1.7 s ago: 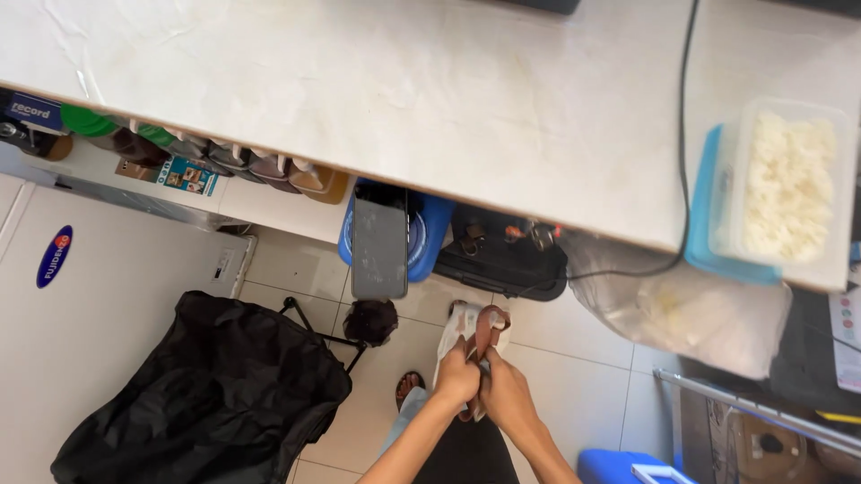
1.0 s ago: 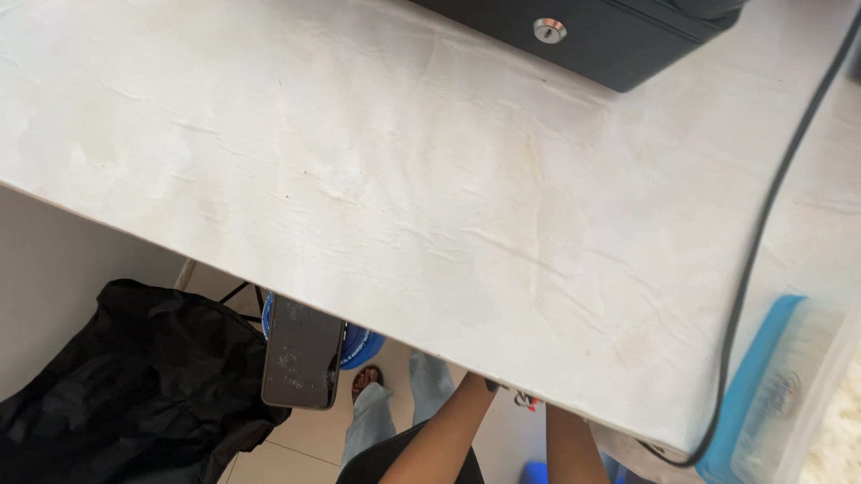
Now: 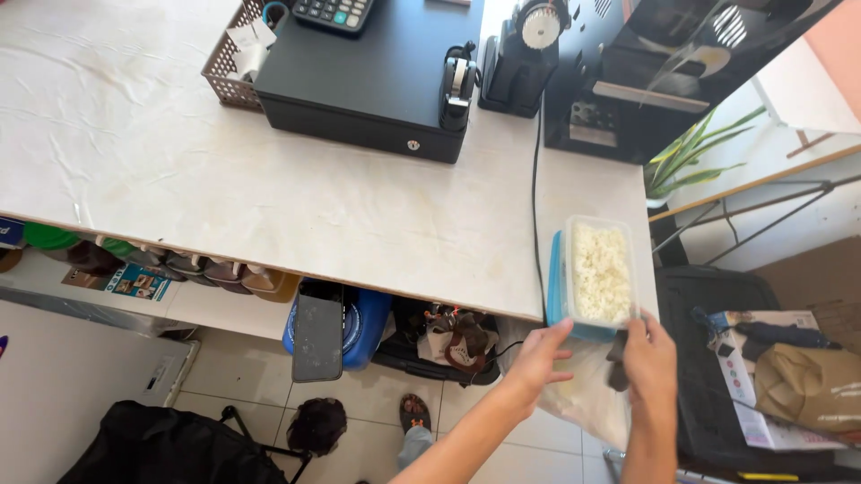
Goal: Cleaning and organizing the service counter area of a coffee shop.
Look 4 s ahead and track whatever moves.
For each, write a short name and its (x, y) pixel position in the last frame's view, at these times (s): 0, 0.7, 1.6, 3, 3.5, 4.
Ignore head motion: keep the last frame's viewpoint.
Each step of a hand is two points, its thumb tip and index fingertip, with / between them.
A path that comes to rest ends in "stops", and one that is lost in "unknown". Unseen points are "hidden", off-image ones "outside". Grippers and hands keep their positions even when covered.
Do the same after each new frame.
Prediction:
gray cleaning cloth: (619, 360) (600, 444) outside outside outside outside
plastic tub of shredded cheese with blue lid: (597, 274) (580, 350) outside outside outside hidden
left hand: (563, 328)/(558, 330) (564, 404)/(567, 370) outside outside unknown
right hand: (628, 320)/(626, 307) (639, 425)/(637, 392) outside outside unknown

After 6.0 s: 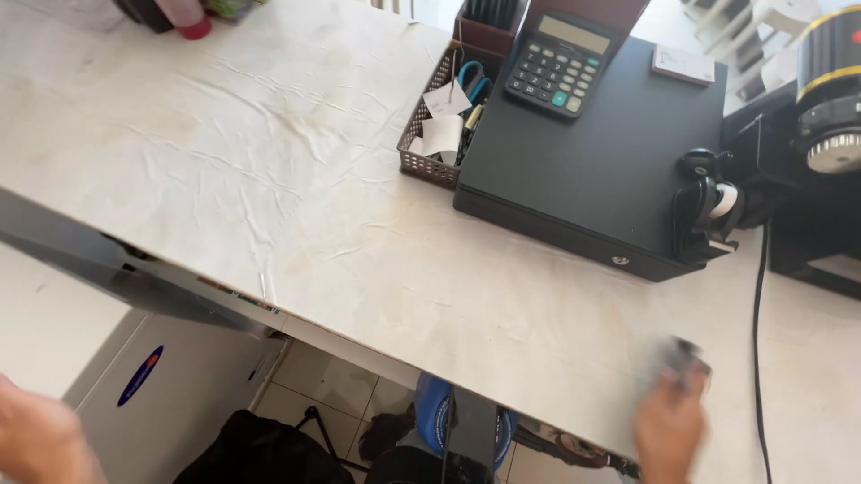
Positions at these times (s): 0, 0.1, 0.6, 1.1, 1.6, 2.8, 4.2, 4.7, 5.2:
gray cleaning cloth: (679, 363) (646, 326) (392, 350) (563, 368) (447, 451) (762, 296) (732, 257) outside (775, 307)
black power cord: (756, 350) (756, 350) (756, 350) (756, 350) (756, 350) (758, 379) (834, 390) (859, 398) outside
right hand: (670, 373)/(692, 358) (604, 332)/(632, 313) (426, 346)/(412, 346) (551, 414)/(569, 361) (467, 427)/(444, 439) (781, 328)/(776, 292) (760, 276)/(754, 244) (845, 381)/(815, 349) (806, 332)/(779, 300)

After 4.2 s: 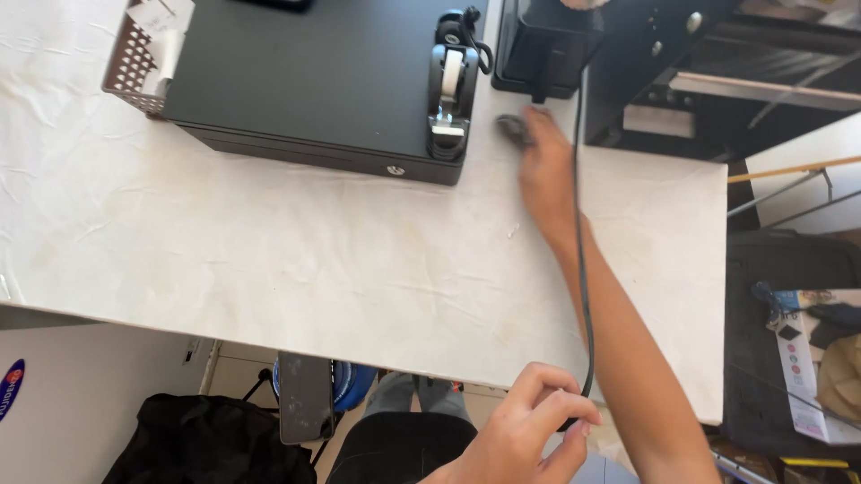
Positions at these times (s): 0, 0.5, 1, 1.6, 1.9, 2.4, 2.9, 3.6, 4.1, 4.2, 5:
gray cleaning cloth: (515, 130) (653, 194) (574, 176) (495, 222) (720, 284) (532, 106) (609, 287) (733, 311) (761, 204) (741, 182) (662, 171)
black power cord: (581, 255) (594, 259) (607, 253) (600, 242) (583, 246) (582, 248) (587, 245) (567, 239) (559, 240) (567, 231) (536, 221)
left hand: (579, 429)/(587, 419) (572, 431)/(583, 431) (582, 421)/(590, 422) (578, 425)/(590, 428) (572, 415)/(578, 416) (567, 414)/(573, 419) (565, 417)/(574, 421) (546, 392)/(555, 390) (537, 389)/(545, 389) (541, 385)/(549, 387) (581, 344)/(589, 340)
right hand: (546, 147)/(532, 110) (636, 239)/(603, 213) (606, 197)/(575, 169) (535, 250)/(502, 236) (727, 312)/(692, 297) (531, 142)/(519, 103) (632, 327)/(591, 307) (745, 345)/(723, 302) (768, 203)/(768, 181) (696, 200)/(696, 185) (652, 183)/(660, 161)

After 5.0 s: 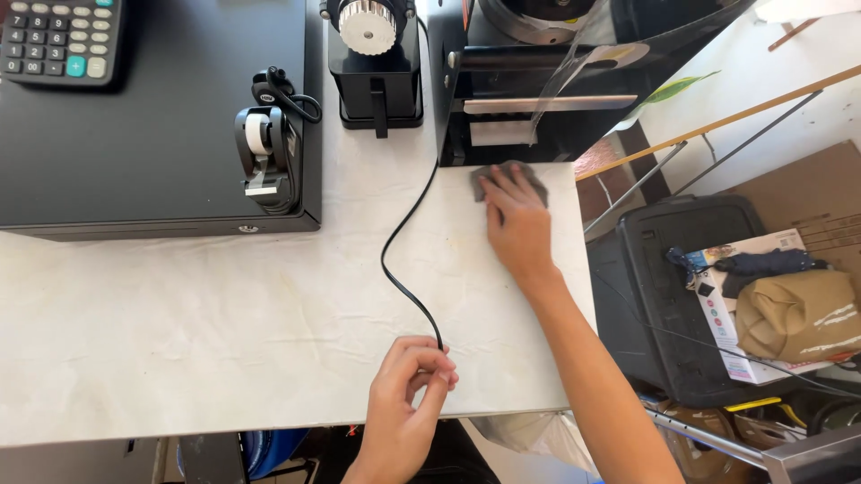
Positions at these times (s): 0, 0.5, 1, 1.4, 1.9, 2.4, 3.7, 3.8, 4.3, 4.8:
gray cleaning cloth: (509, 184) (594, 233) (545, 163) (543, 305) (532, 333) (749, 349) (584, 365) (554, 371) (566, 298) (548, 165)
black power cord: (385, 258) (361, 261) stops
cup sealer's sliding metal tray: (549, 104) (549, 104) (551, 115) (560, 189) (566, 197) (566, 197) (566, 197) (566, 197) (570, 173) (553, 107)
left hand: (443, 371)/(448, 366) (427, 358)/(425, 350) (429, 374)/(430, 366) (427, 376)/(428, 367) (427, 370)/(429, 363) (428, 366)/(429, 358) (424, 371)/(425, 366) stops
right hand: (503, 196)/(505, 176) (596, 222)/(595, 216) (555, 138)/(558, 116) (566, 267)/(562, 233) (550, 313)/(533, 289) (690, 340)/(756, 329) (630, 335)/(622, 334) (595, 332)/(581, 327) (597, 250)/(604, 255) (569, 111)/(574, 116)

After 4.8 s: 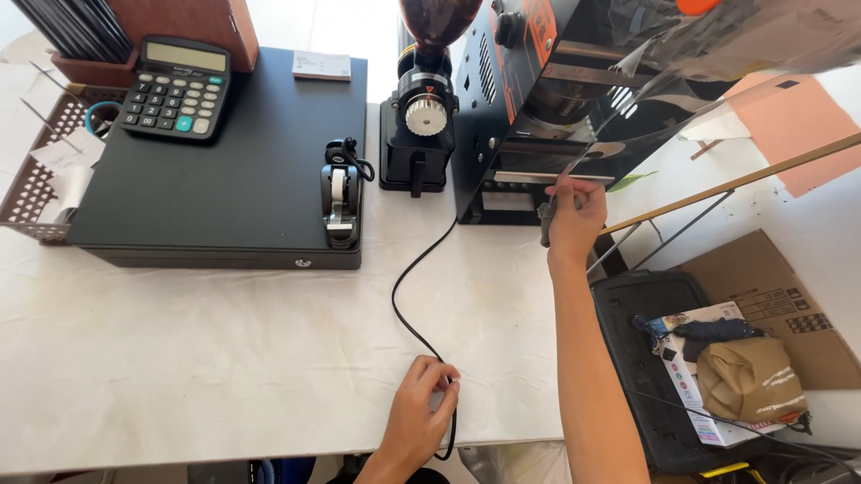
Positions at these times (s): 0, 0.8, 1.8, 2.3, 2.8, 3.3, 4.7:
gray cleaning cloth: (548, 219) (596, 423) (577, 355) (392, 318) (396, 235) (332, 382) outside
black power cord: (393, 296) (491, 324) (477, 327) stops
left hand: (455, 387)/(455, 384) (532, 459)/(537, 419) outside outside outside outside outside
right hand: (564, 181)/(566, 185) (612, 399)/(606, 389) (578, 364)/(582, 336) (411, 339)/(394, 305) (403, 243)/(388, 227) (315, 416)/(302, 382) outside

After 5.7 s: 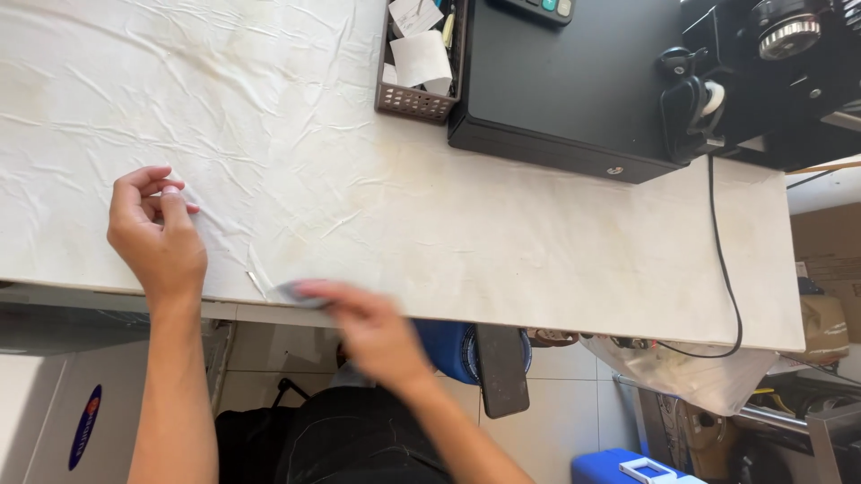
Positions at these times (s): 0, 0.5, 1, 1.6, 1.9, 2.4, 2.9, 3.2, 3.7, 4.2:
gray cleaning cloth: (303, 293) (547, 313) (375, 283) (317, 147) (318, 285) (517, 235) (538, 264) (521, 110) (661, 143) (593, 111)
black tape dispenser: (694, 117) (694, 117) (694, 117) (694, 117) (694, 117) (694, 117) (694, 117) (691, 164) (664, 259) (660, 255)
left hand: (167, 191)/(171, 172) (160, 186)/(161, 172) (147, 193)/(144, 172) (159, 190)/(164, 177) (167, 192)/(172, 178) (435, 253)/(445, 241) (520, 281)/(548, 260) (508, 134)/(524, 105) (664, 180)/(681, 143) (587, 139)/(581, 90)
right hand: (338, 312)/(305, 297) (546, 340)/(538, 308) (389, 324)/(353, 297) (335, 178)/(300, 144) (345, 322)/(288, 288) (531, 247)/(524, 224) (690, 143)/(747, 125) (682, 171)/(709, 160) (662, 260)/(682, 255) (654, 253)/(678, 251)

